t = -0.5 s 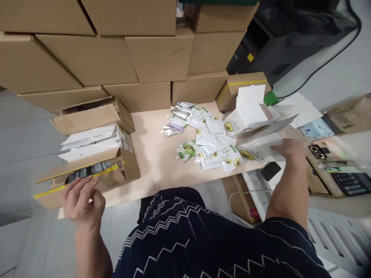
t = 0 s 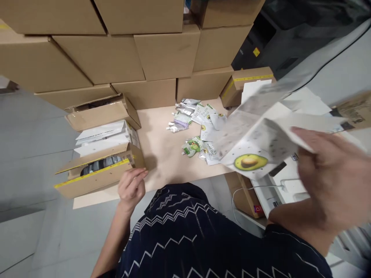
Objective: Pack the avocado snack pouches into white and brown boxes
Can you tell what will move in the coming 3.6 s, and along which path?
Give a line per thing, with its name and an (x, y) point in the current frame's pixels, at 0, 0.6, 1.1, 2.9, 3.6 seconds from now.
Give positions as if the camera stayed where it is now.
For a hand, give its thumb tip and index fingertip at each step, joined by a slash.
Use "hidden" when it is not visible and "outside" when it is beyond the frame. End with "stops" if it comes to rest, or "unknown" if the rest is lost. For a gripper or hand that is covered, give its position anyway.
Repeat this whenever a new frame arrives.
white avocado-print box: hidden (158, 151) (159, 149) (171, 160) (173, 156)
green avocado snack pouch: (192, 147) (192, 147) (192, 147) hidden (194, 122)
left hand: (141, 177)/(148, 175) (164, 187)/(171, 179) (166, 174)/(165, 164) (182, 181)/(183, 182) (187, 176)/(187, 177)

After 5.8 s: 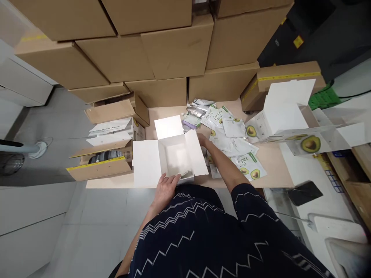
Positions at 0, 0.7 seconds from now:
right hand: (192, 141)/(192, 140) (193, 131)/(193, 128)

